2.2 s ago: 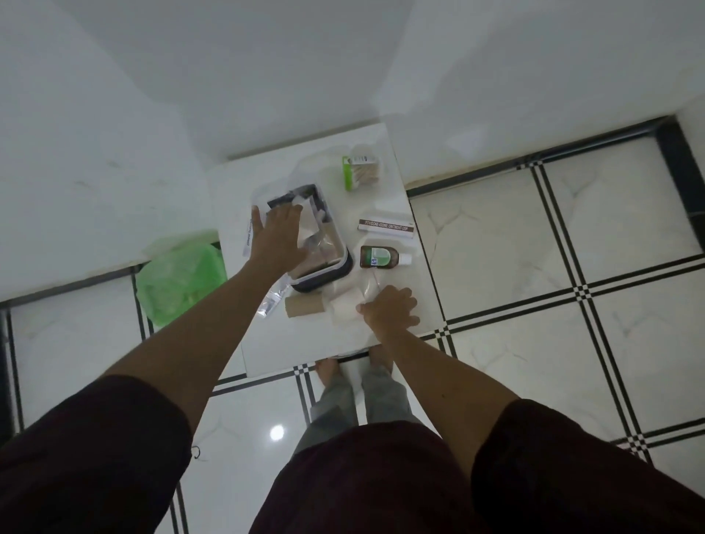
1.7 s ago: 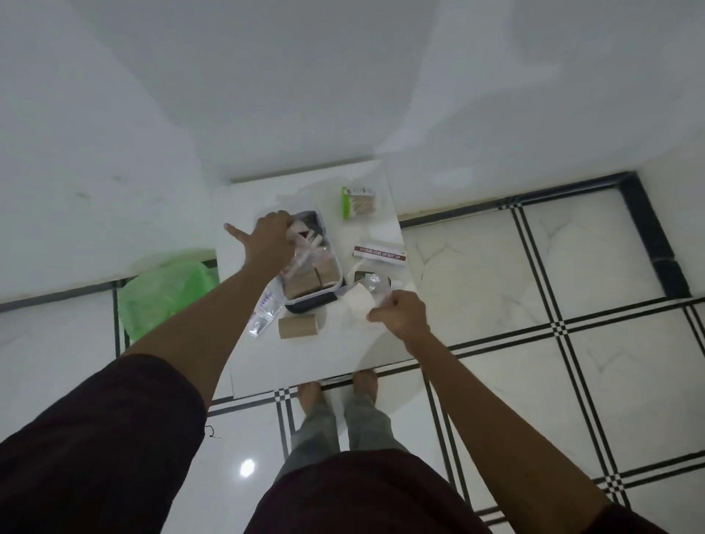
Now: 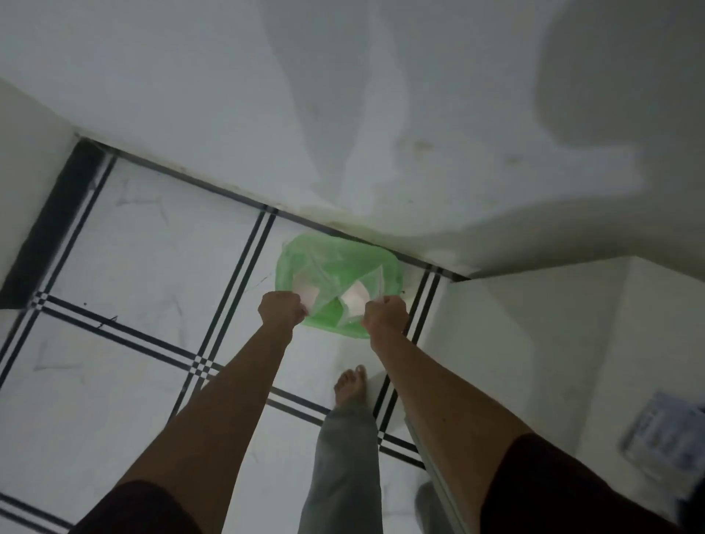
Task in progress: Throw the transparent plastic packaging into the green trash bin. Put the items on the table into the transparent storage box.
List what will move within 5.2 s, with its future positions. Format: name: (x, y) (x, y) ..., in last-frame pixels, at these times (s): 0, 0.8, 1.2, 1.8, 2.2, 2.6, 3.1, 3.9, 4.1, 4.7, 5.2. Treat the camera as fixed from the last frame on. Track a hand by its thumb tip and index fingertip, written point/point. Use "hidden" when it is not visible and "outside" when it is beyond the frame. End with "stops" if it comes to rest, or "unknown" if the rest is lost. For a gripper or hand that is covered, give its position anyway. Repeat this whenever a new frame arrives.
blue and white adhesive bandage strips: (666, 438) (666, 438) (666, 438) (666, 438) (666, 438) (661, 414) (662, 412) outside outside outside outside
left hand: (300, 300)/(303, 301) (512, 441)/(495, 396) outside outside outside/(681, 417) (668, 460)/(638, 409) (662, 436)/(640, 452) outside outside outside outside
right hand: (367, 311)/(371, 305) (568, 443)/(551, 410) outside outside outside outside outside outside outside outside outside

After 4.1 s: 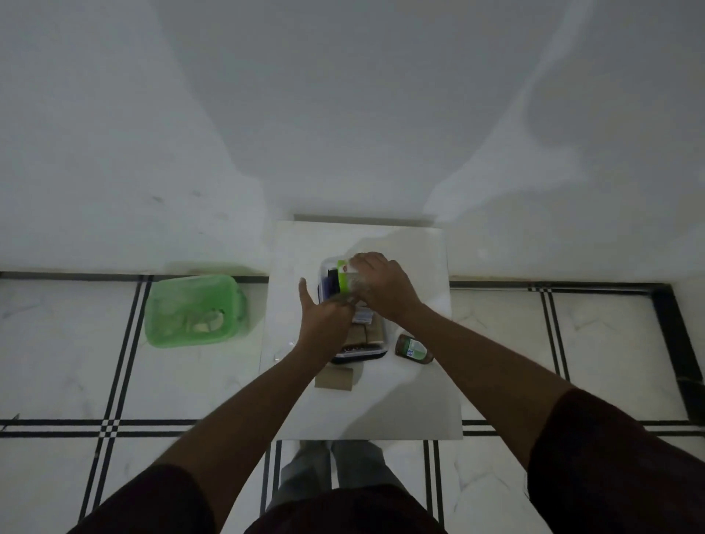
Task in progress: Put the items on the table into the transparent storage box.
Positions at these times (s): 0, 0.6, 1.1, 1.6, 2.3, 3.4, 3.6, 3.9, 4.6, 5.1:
cotton swab jar with green lid: (349, 276) (373, 298) stops
silver pill blister pack: (283, 352) (283, 352) (283, 352) (283, 352) (283, 352) (283, 352) (283, 352) (307, 347) (298, 332) (326, 306)
tan bandage roll: (334, 378) (334, 378) (334, 378) (337, 378) (342, 341) (374, 353) stops
brown antiseptic bottle: (414, 349) (414, 349) (408, 346) (406, 347) (377, 311) (358, 324) (366, 330) stops
long white and red ointment carton: (425, 321) (425, 321) (425, 321) (425, 321) (425, 321) (425, 321) (425, 321) (425, 321) (412, 316) (377, 330)
left hand: (339, 327)/(337, 326) (329, 308)/(328, 306) (308, 365)/(299, 344) (314, 391)/(312, 384) (324, 354)/(319, 333) (317, 341)/(319, 334) (311, 354)/(303, 334) (304, 366)/(294, 335) (292, 342)/(289, 348) (315, 289)/(317, 297)
right hand: (362, 290)/(358, 269) (382, 279)/(386, 265) (414, 361)/(410, 335) (409, 360)/(406, 343) (367, 316)/(366, 287) (373, 333)/(360, 322) (372, 336)/(363, 325) (420, 312)/(416, 290) (424, 328)/(424, 318) (378, 331)/(375, 315)

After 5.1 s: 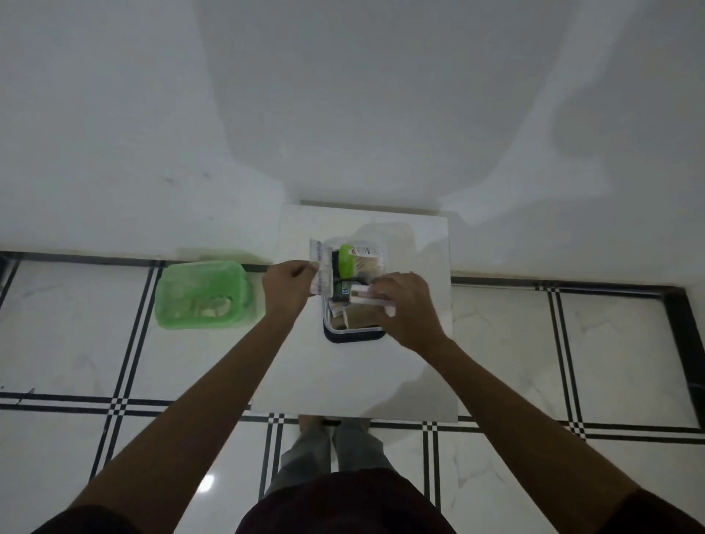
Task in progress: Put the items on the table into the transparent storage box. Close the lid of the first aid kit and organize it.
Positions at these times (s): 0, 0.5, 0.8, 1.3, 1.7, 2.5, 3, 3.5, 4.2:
silver pill blister pack: (321, 268) (345, 264) (323, 262) (323, 262) (323, 262) (323, 262) (323, 262) hidden hidden
long white and red ointment carton: (370, 296) (358, 305) (373, 296) (349, 299) (349, 299) (349, 299) (349, 299) hidden hidden
transparent storage box: (355, 286) (355, 286) (355, 286) (355, 287) (318, 290) (315, 301) (347, 292) stops
black first aid lid: (355, 336) (355, 336) (355, 336) (355, 336) (355, 336) (362, 302) (385, 280) (348, 285) (345, 284)
left hand: (316, 265)/(317, 273) (338, 267)/(330, 289) (324, 270)/(315, 264) (325, 295)/(329, 287) (282, 312)/(288, 304) (278, 318)/(289, 304) (314, 302)/(316, 285) (300, 299)/(308, 294) (320, 299)/(312, 302)
right hand: (376, 308)/(373, 293) (357, 310)/(355, 304) (366, 301)/(364, 282) (382, 298)/(378, 297) (369, 321)/(389, 317) (370, 317)/(382, 331) (370, 271)/(377, 258) (326, 293)/(331, 282) (375, 301)/(379, 303)

